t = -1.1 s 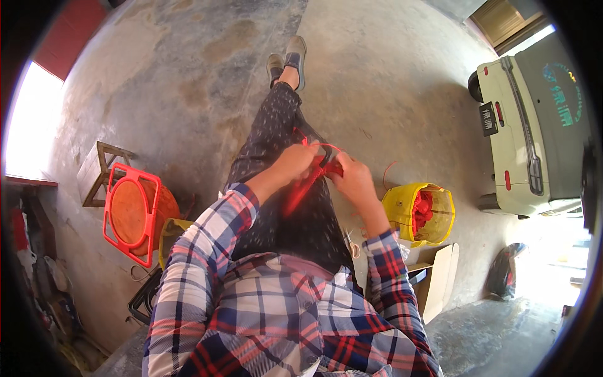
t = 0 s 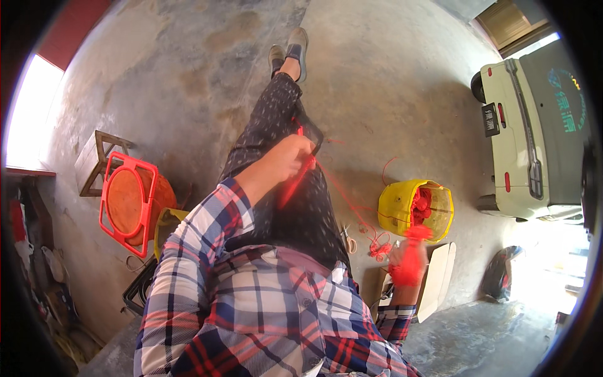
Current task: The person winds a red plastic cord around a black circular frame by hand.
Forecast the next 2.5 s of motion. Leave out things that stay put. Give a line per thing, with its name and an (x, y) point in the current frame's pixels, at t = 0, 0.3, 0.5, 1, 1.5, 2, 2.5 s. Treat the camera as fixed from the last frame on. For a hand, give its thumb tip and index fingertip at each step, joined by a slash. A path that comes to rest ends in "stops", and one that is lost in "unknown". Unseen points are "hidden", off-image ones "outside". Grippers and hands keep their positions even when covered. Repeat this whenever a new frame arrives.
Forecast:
bundle of red plastic cord: (411, 256) (374, 224) (342, 212) (322, 154) (369, 186) (378, 279) (334, 164)
left hand: (310, 153)/(315, 149) (320, 172)/(315, 156) (348, 218)/(351, 194) (306, 152)/(314, 141) (320, 173)/(317, 162) (318, 173)/(319, 160) (311, 136)/(313, 147)
right hand: (421, 240)/(409, 249) (388, 210)/(374, 206) (357, 203)/(332, 191) (318, 163)/(323, 150) (395, 200)/(386, 175) (391, 280)/(357, 243) (339, 170)/(342, 161)

